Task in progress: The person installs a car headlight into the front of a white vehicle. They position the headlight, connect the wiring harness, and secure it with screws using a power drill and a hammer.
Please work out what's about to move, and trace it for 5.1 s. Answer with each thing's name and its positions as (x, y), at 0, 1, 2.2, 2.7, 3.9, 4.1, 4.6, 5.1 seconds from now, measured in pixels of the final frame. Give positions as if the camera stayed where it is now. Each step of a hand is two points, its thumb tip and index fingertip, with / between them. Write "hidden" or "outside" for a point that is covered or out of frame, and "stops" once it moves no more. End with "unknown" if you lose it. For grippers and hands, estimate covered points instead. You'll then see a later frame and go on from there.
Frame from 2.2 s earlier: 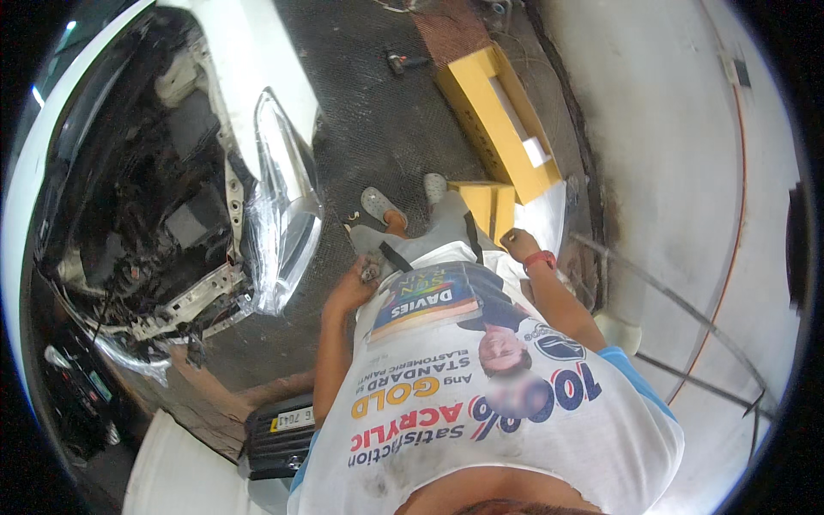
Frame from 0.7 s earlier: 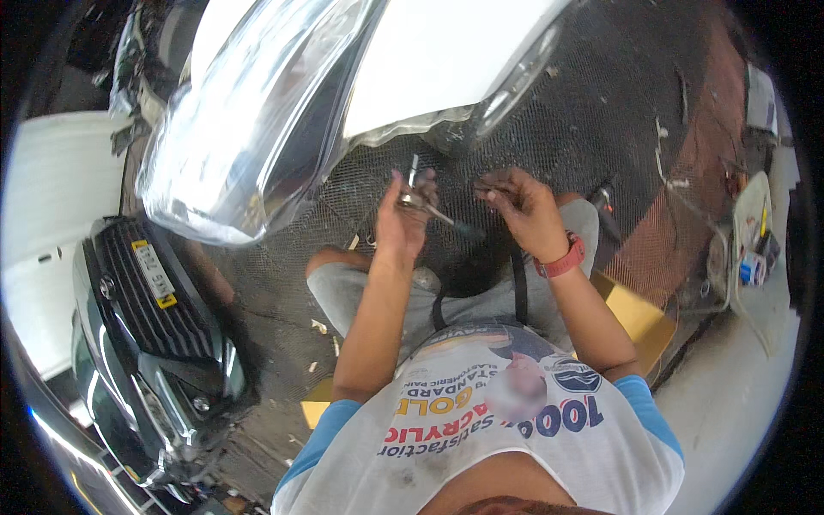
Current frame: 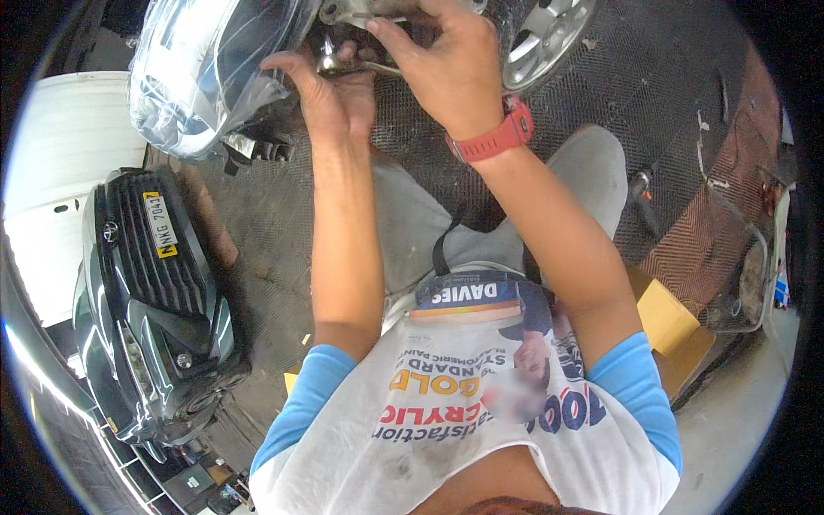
metal ratchet wrench with socket: (360, 64) (411, 79) (452, 170) (482, 154) (540, 176) stops
left hand: (259, 65)/(318, 18) (301, 20)/outside (433, 128)/(433, 124) (446, 117)/(450, 123) (260, 42)/outside (207, 61)/outside (192, 63)/outside (338, 83)/(297, 69)
right hand: (380, 18)/(391, 1) (373, 15)/(370, 14) (487, 150)/(491, 151) (462, 153)/(472, 158) (366, 6)/(355, 7) (369, 1)/(352, 5) outside/(354, 7) (342, 24)/(322, 39)

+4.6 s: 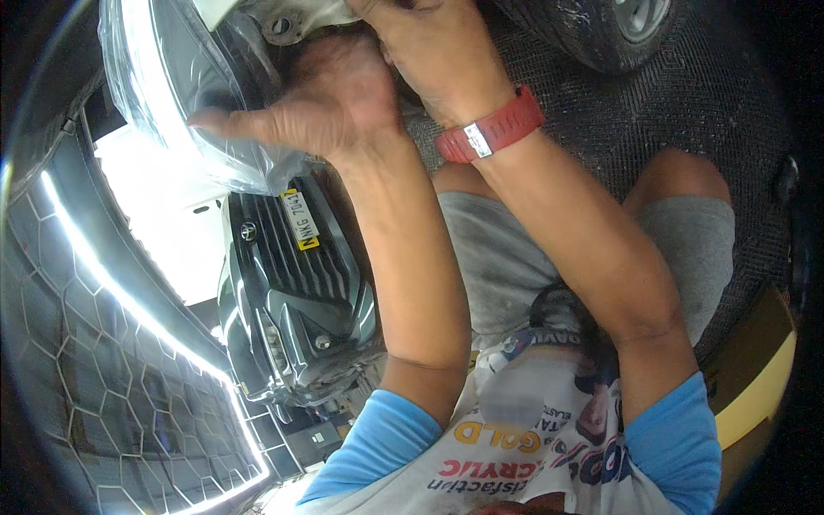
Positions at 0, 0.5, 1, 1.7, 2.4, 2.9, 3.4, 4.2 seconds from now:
left hand: (190, 148)/outside (334, 120)/(289, 114) (264, 19)/outside (233, 47)/(123, 5) (302, 103)/(162, 61) (301, 114)/(162, 58) (426, 138)/(301, 102) (321, 27)/outside
right hand: outside (333, 24)/(338, 44) outside/(408, 40) (373, 0)/(379, 3) outside (290, 9)/outside (278, 11)/outside unknown

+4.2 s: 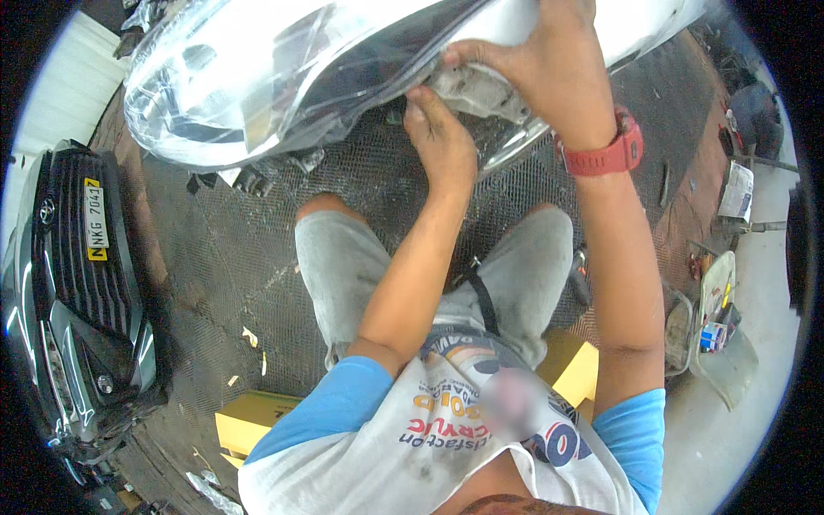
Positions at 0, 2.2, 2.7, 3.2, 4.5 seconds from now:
left hand: (406, 86)/(428, 69) (365, 77)/(402, 19) (295, 87)/(367, 20) (367, 60)/(390, 38) (344, 52)/(384, 37)

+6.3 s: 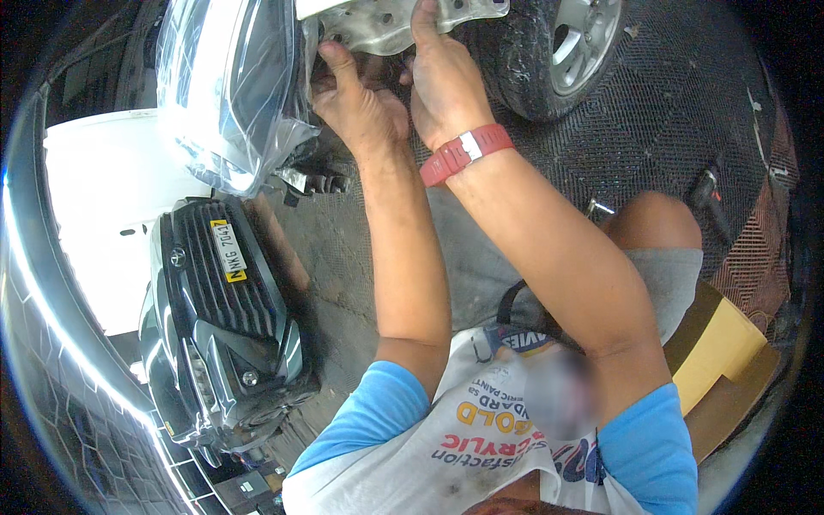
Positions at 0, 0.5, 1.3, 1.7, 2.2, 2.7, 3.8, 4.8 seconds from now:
left hand: (326, 44)/(332, 26) (326, 43)/(331, 30) (310, 53)/(346, 33) (310, 55)/(347, 31) (314, 58)/(350, 32) (325, 49)/(361, 34) (322, 45)/(358, 37) (357, 34)/(347, 17)
right hand: (425, 0)/(383, 28) outside/(368, 24) outside/(454, 28) outside/(446, 24) outside/(445, 17) (476, 2)/(437, 27) (361, 39)/(359, 22) outside

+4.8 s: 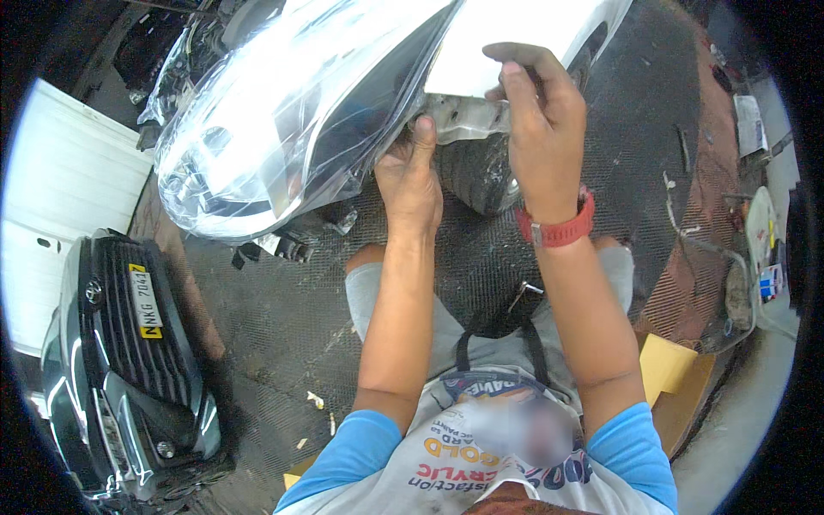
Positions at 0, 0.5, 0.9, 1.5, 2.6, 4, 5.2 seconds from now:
dark-handled hammer: (684, 148) (684, 148) (684, 148) (684, 148) (684, 148) (684, 148) (661, 174)
left hand: (426, 118)/(408, 98) (437, 114)/(433, 109) (440, 115)/(430, 114) (438, 115)/(431, 114) (309, 136)/(304, 137) (421, 121)/(364, 133) (406, 102)/(351, 136)
right hand: (506, 64)/(492, 54) (522, 18)/(505, 19) (452, 74)/(483, 61) (447, 67)/(479, 55) (575, 323)/(576, 314) (753, 242)/(756, 242) (654, 177)/(667, 177)

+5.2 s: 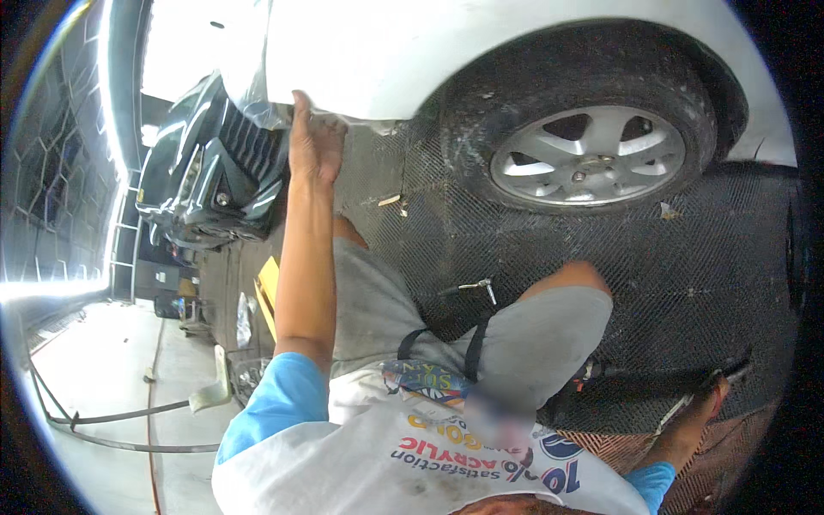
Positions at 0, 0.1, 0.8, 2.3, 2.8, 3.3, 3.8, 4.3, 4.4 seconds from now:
dark-handled hammer: (730, 372) (736, 374) (706, 383) (348, 139) (338, 128) (335, 141) (324, 148) (349, 215) (342, 177)
left hand: (290, 93)/(316, 87) (297, 90)/(320, 82) (333, 97)/(351, 84) (343, 92)/(370, 74) (347, 92)/(371, 76) (344, 98)/(373, 88) stops
right hand: (724, 366)/(731, 383) (729, 364)/(734, 381) (644, 365)/(726, 355) (280, 181)/(267, 148) (270, 178)/(257, 148) (269, 185)/(255, 156) (261, 185)/(242, 163) (288, 219)/(281, 193) (269, 196)/(261, 168)

